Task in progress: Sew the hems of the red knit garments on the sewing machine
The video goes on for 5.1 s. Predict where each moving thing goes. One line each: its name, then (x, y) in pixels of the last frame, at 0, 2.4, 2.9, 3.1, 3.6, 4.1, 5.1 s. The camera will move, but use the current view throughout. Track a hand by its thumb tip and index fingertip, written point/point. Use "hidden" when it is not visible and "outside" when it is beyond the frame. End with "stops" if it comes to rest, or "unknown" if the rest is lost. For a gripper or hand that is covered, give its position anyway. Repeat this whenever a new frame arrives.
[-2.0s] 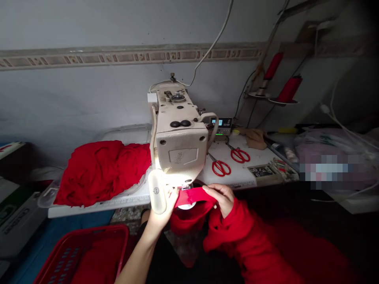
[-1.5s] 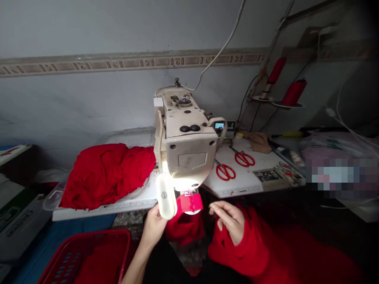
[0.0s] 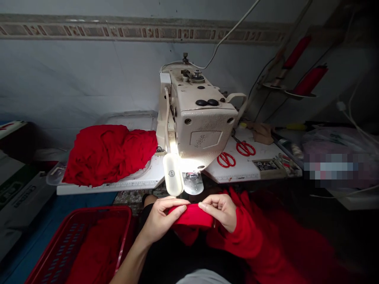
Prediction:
red knit garment: (191, 219) (113, 148) (112, 147) (104, 144) hidden hidden hidden
red knit garment: hidden hidden hidden hidden (178, 254) (186, 233) (190, 213)
bundle of red knit garments: (258, 237) hidden hidden hidden (236, 225) (265, 233) (264, 236)
left hand: (185, 208)/(189, 204) (130, 154)/(133, 154) (122, 142)/(123, 143) (124, 150)/(125, 153) (184, 244)/(184, 233) (185, 226)/(181, 234) (184, 194)/(186, 199)

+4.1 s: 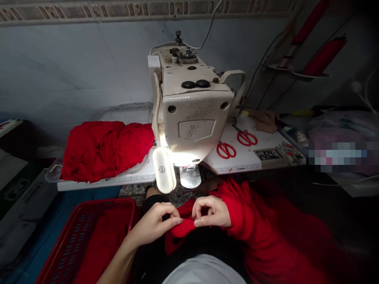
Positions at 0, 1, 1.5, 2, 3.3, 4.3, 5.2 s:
red knit garment: (184, 226) (187, 207) (193, 193) (188, 193) (196, 230) (200, 173) (200, 173)
bundle of red knit garments: (264, 225) (262, 230) (267, 222) (261, 224) (267, 225) (268, 224) (259, 236)
left hand: (182, 219)/(179, 227) (180, 188)/(182, 193) unknown
right hand: (195, 226)/(197, 221) (202, 187)/(202, 195) (207, 170)/(207, 176) (209, 178)/(208, 179) (203, 245)/(205, 237) (211, 161)/(210, 162) (197, 202)/(198, 206)

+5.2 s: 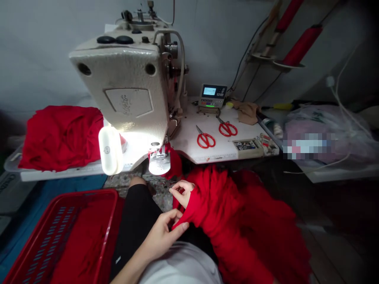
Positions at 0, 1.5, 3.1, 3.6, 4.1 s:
bundle of red knit garments: (222, 217) (230, 217) (238, 224) (227, 213) (244, 208)
left hand: (188, 222)/(183, 228) (164, 216)/(162, 227) (280, 249)/(299, 248) (244, 223)/(237, 229) (223, 219)/(231, 192)
right hand: (170, 189)/(172, 193) (169, 215)/(167, 198) unknown

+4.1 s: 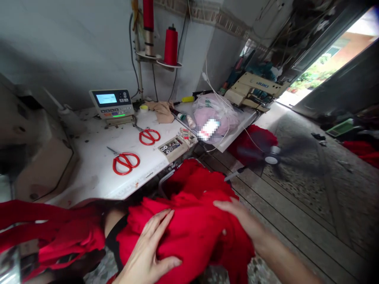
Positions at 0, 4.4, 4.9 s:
bundle of red knit garments: (184, 233) outside outside

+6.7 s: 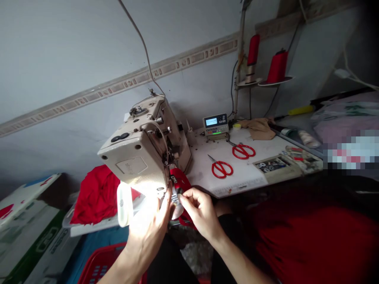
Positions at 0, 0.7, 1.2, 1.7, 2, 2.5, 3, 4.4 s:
red sewing thread: (178, 194) (188, 195) (186, 197) (188, 200) (191, 180) (181, 181) (180, 216) (170, 195)
left hand: (161, 208)/(168, 189) (163, 203)/(159, 196) (157, 224)/(157, 217) (160, 211)/(178, 193) (174, 207)/(176, 188) (174, 204)/(173, 185) (181, 226)/(186, 224) (164, 211)/(164, 208)
right hand: (181, 197)/(184, 207) (197, 196)/(202, 205) (194, 199)/(200, 208) (196, 203)/(203, 213) (198, 176)/(202, 182) (184, 178)/(186, 185) (182, 217)/(182, 221) (176, 193)/(175, 201)

